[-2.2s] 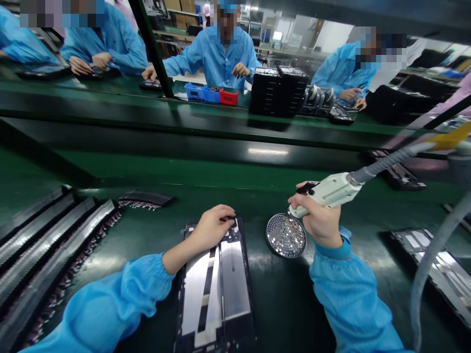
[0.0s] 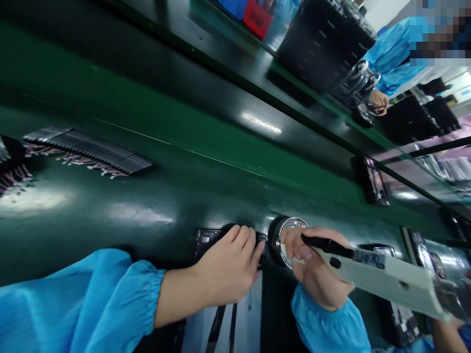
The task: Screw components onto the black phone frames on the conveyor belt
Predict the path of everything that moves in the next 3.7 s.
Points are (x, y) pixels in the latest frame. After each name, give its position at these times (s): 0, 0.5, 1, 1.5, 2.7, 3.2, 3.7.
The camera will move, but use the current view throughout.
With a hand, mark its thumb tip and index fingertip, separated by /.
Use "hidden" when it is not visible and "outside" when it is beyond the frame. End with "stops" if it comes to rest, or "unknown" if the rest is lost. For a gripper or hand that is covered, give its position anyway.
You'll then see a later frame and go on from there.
white electric screwdriver: (375, 275) (370, 271) (365, 267) (394, 238) (392, 243) (380, 271) (360, 314)
black phone frame with silver panel: (227, 302) (228, 304) (226, 303) (223, 284) (224, 291) (228, 308) (227, 312)
right hand: (303, 246)/(310, 237) (302, 244)/(308, 234) (296, 245)/(305, 239) (339, 224)/(349, 213) (338, 231)/(345, 218) unknown

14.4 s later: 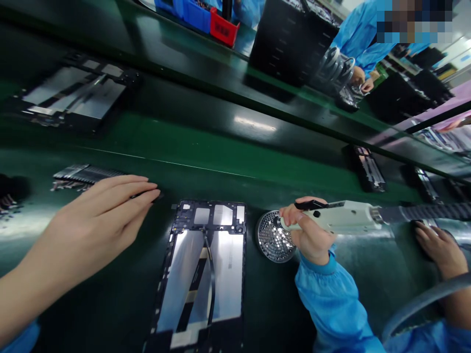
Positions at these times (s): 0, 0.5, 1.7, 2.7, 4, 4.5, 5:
white electric screwdriver: (335, 218) (334, 218) (373, 237) (318, 264) (347, 224) (342, 219) (340, 219)
black phone frame with silver panel: (202, 277) (202, 277) (202, 277) (200, 314) (205, 304) stops
small black wired component: (158, 194) (172, 206) hidden hidden hidden hidden hidden
left hand: (148, 211)/(160, 200) (159, 220)/(171, 213) (233, 231)/(242, 212) (244, 275)/(244, 242) (239, 268)/(248, 245) (240, 270)/(249, 243) (241, 271)/(245, 240)
right hand: (297, 213)/(303, 204) (295, 213)/(301, 204) (327, 223)/(335, 212) (267, 240)/(268, 231) (303, 213)/(309, 205) (299, 210)/(306, 204) (298, 210)/(305, 202)

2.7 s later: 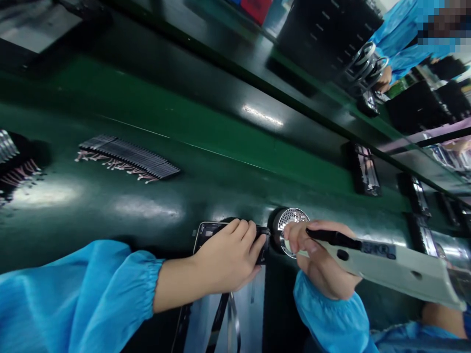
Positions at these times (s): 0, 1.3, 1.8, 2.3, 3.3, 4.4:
white electric screwdriver: (379, 268) (385, 230) (379, 224) (376, 224) (371, 298) (443, 300)
black phone frame with silver panel: (223, 297) (226, 288) (227, 288) (227, 289) (225, 302) (223, 308)
left hand: (263, 265)/(263, 234) (258, 258)/(267, 238) (260, 260)/(267, 236) (260, 261)/(264, 233) (262, 262)/(263, 225) (254, 284)/(253, 258)
right hand: (309, 237)/(317, 229) (334, 213)/(343, 207) (329, 210)/(339, 205) (328, 210)/(337, 204) (293, 261)/(302, 250) (357, 260)/(371, 247)

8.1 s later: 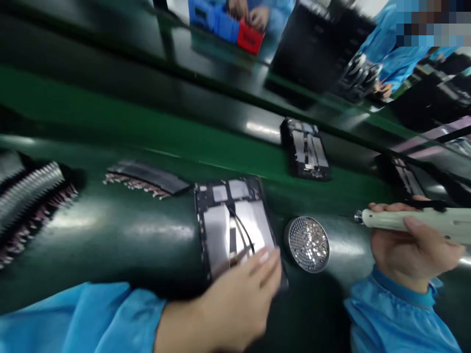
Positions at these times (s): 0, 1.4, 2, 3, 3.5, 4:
white electric screwdriver: hidden (470, 243) (396, 226) (385, 223) (402, 225) (403, 220)
black phone frame with silver panel: (237, 233) (229, 99) stops
left hand: (259, 305)/(273, 276) (204, 351)/(230, 313) (191, 191)/(181, 188) (192, 197)/(192, 190) (248, 213)/(263, 220) (310, 227)/(306, 223)

